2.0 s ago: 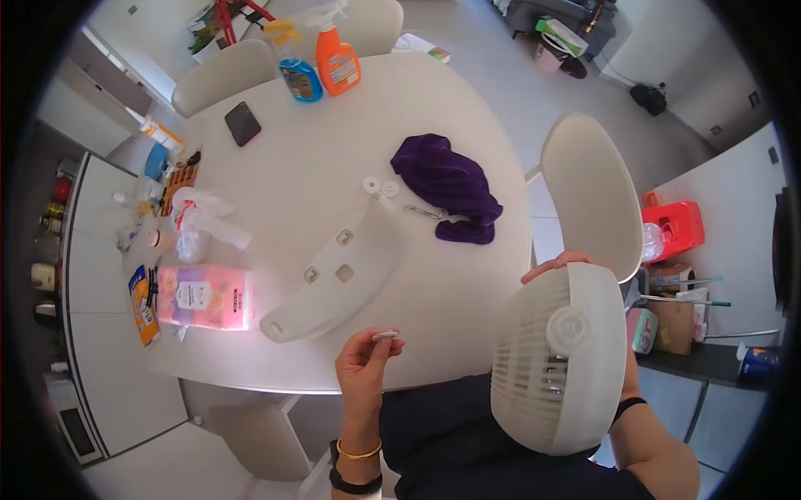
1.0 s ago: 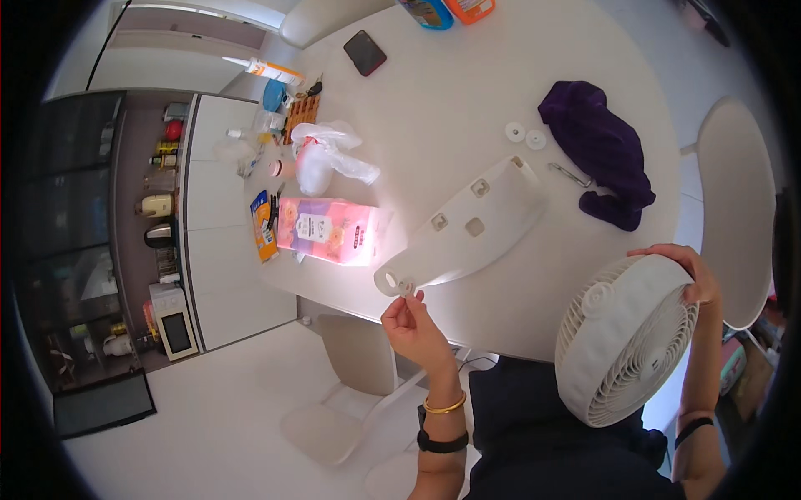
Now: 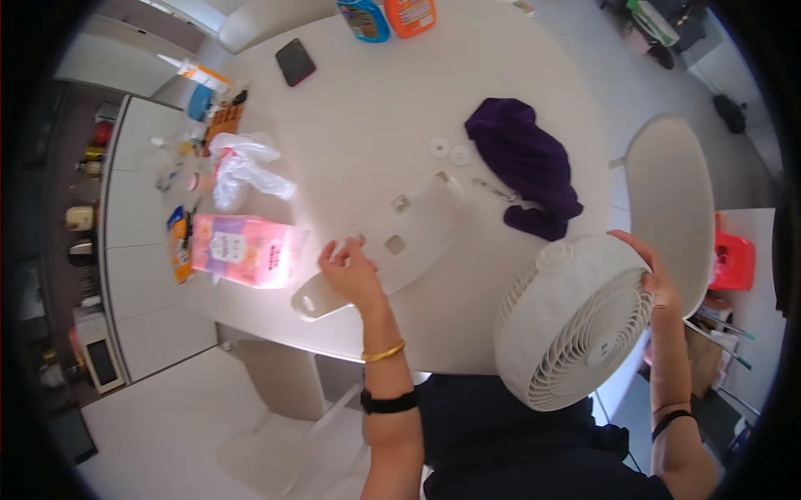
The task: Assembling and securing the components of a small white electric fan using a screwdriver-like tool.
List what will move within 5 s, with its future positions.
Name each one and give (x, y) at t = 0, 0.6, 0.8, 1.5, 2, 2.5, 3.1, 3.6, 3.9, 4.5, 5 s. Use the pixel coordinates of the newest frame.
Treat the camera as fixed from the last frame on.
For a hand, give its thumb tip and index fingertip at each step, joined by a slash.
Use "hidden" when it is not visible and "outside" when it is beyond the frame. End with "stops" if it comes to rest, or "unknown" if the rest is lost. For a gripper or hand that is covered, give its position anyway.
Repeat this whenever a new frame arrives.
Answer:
white round fan head: (573, 322) (567, 219) (559, 222) (606, 272) (559, 328) (529, 361) (540, 356) (556, 363) (549, 367) (487, 332) (497, 322)
small white plastic cap: (322, 247) (317, 190) stops
left hand: (346, 239)/(338, 240) (492, 325)/(497, 315) (509, 344)/(506, 325) (516, 374)/(516, 364) (493, 391)/(467, 314) (476, 438)/(440, 328) (499, 455)/(452, 358) (507, 456)/(499, 411) (502, 472)/(477, 400) (397, 312)/(434, 294) (436, 307)/(464, 301)
right hand: (644, 285)/(605, 238) (637, 233)/(596, 217) (629, 239)/(587, 222) (652, 274)/(622, 248) (653, 271)/(619, 248) (622, 382)/(603, 263) (629, 320)/(600, 250) (617, 282)/(580, 245) (598, 274)/(566, 243) (594, 294)/(567, 262) (564, 308)/(555, 271)

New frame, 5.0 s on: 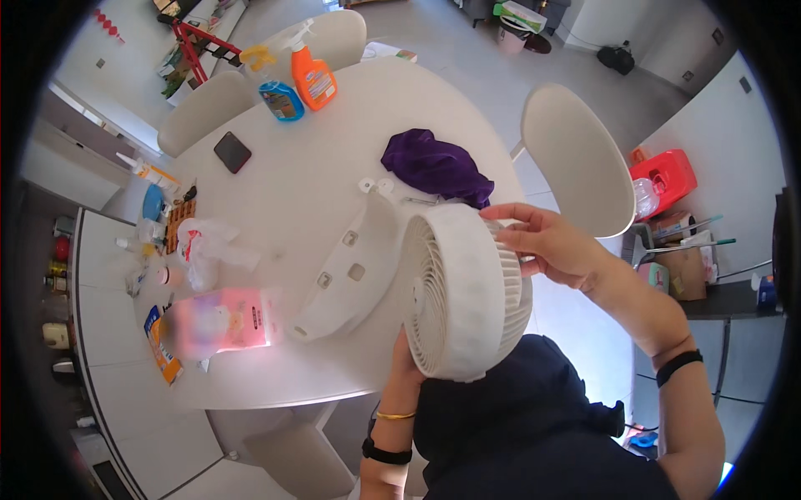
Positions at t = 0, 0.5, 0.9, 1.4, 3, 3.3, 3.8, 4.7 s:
white round fan head: (463, 292) (458, 256) (460, 252) (457, 252) (453, 326) (456, 324) (456, 325) (462, 317)
purple cloth: (436, 165) (436, 165) (436, 165) (436, 165) (436, 165) (436, 165) (429, 159) (418, 139)
L-shaped metal screwdriver tool: (425, 200) (425, 200) (425, 200) (425, 200) (425, 200) (425, 200) (425, 200) (465, 223)
left hand: (410, 313)/(433, 302) (459, 303)/(414, 280) (442, 277)/(410, 261) (418, 279)/(397, 259) (377, 322)/(395, 317) (383, 330)/(375, 326) (522, 330)/(461, 328) (521, 315)/(470, 314)
right hand: (498, 233)/(480, 218) (472, 205)/(457, 194) (455, 180)/(444, 179) (457, 184)/(444, 187) (518, 321)/(502, 295) (528, 291)/(512, 264) (456, 179)/(435, 156) (475, 215)/(475, 209)

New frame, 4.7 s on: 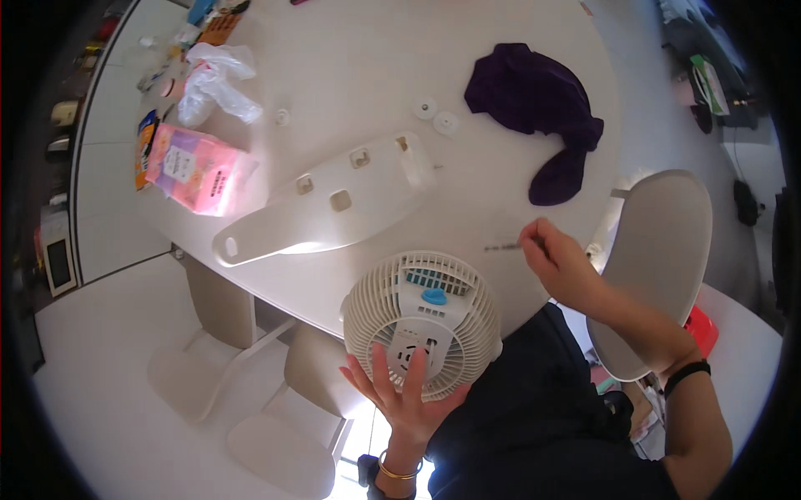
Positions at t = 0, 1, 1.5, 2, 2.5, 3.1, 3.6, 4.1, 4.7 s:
L-shaped metal screwdriver tool: (503, 247) (479, 288) (482, 278) (482, 280) (477, 283) (477, 284) (476, 286) hidden hidden
left hand: (467, 380)/(420, 349) (475, 374)/(440, 333) (472, 362)/(435, 324) stops
right hand: (521, 246)/(527, 238) (498, 317)/(489, 298) (495, 279)/(498, 271) (501, 289)/(495, 277) (501, 292)/(491, 283) (481, 270)/(502, 276) (500, 287)/(509, 279) (496, 297)/(497, 289) (481, 286)/(470, 266)

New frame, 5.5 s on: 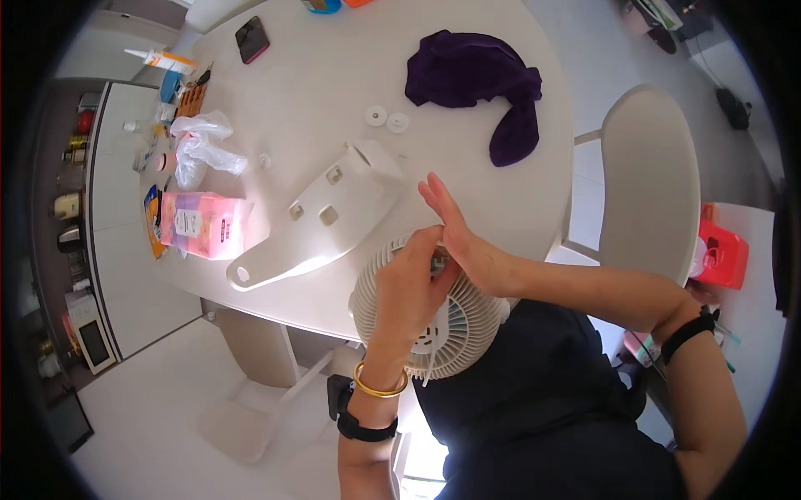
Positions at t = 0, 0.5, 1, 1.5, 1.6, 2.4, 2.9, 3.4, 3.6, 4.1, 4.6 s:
white round fan head: (429, 310) (436, 303) (442, 299) (433, 293) (432, 292) hidden hidden (433, 294) (431, 295) (433, 293) (435, 288)
L-shaped metal screwdriver tool: (441, 254) (456, 249) hidden hidden hidden (455, 265) (452, 264) (449, 263) (475, 259) (421, 227) (457, 242)
left hand: (455, 262)/(446, 232) (452, 264)/(456, 240) (449, 267)/(456, 242) (444, 266)/(443, 238) (436, 266)/(438, 242) (441, 276)/(430, 276) (447, 278)/(423, 286) (453, 265)/(431, 292) (466, 247)/(477, 274) (423, 242)/(424, 274) (437, 272)/(446, 250)
right hand: (445, 233)/(434, 179) (494, 264)/(483, 237) (490, 331)/(466, 244) unknown

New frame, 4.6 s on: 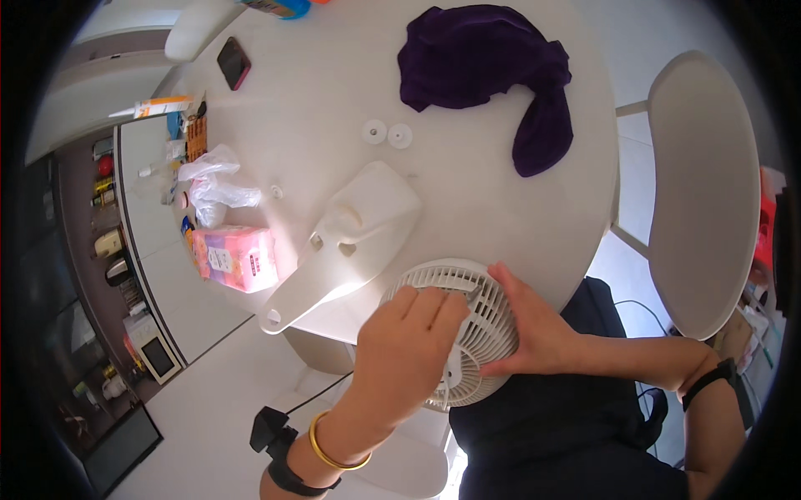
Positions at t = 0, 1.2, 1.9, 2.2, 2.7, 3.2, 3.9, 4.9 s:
L-shaped metal screwdriver tool: (468, 294) (474, 294) (474, 291) (478, 287) (474, 289) (474, 291) (473, 291) (474, 316)
left hand: (446, 328)/(454, 307) (460, 323)/(462, 307) (460, 327)/(465, 306) (456, 327)/(465, 299) (459, 324)/(457, 305) (444, 315)/(443, 298) (474, 310)/(450, 329) (467, 292)/(479, 336)

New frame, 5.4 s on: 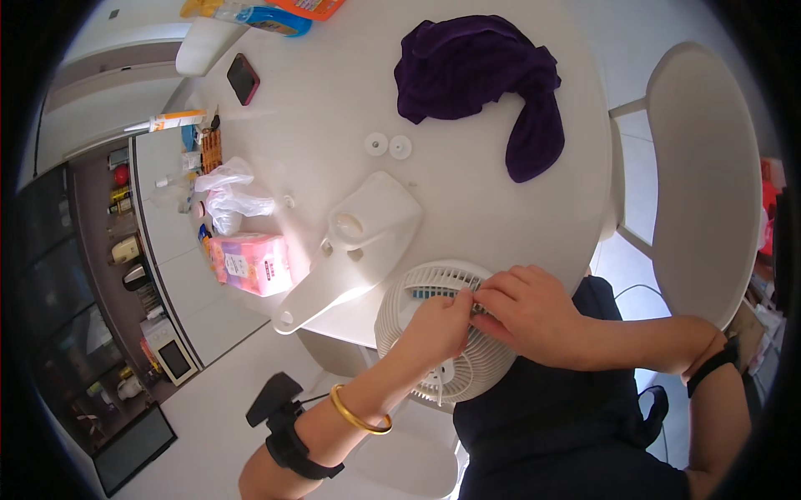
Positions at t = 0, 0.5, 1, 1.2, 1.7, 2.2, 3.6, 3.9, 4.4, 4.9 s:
L-shaped metal screwdriver tool: (473, 297) (471, 296) (470, 290) (471, 293) (497, 286) (485, 286) (471, 196) (487, 192) (483, 229) (479, 283)
left hand: (466, 285)/(469, 332) (433, 339)/(415, 316) (446, 339)/(433, 313) (448, 341)/(435, 317) (447, 341)/(432, 316) (447, 341)/(436, 317) (441, 341)/(428, 316) (439, 340)/(425, 315) (434, 337)/(417, 314) (434, 333)/(418, 309)
right hand: (480, 324)/(479, 301) (486, 315)/(476, 295) (517, 289)/(484, 291) (502, 318)/(480, 297) (487, 300)/(486, 284) (513, 307)/(486, 293) (508, 252)/(520, 250) (484, 175)/(500, 164) (493, 222)/(500, 213) (502, 285)/(496, 276)

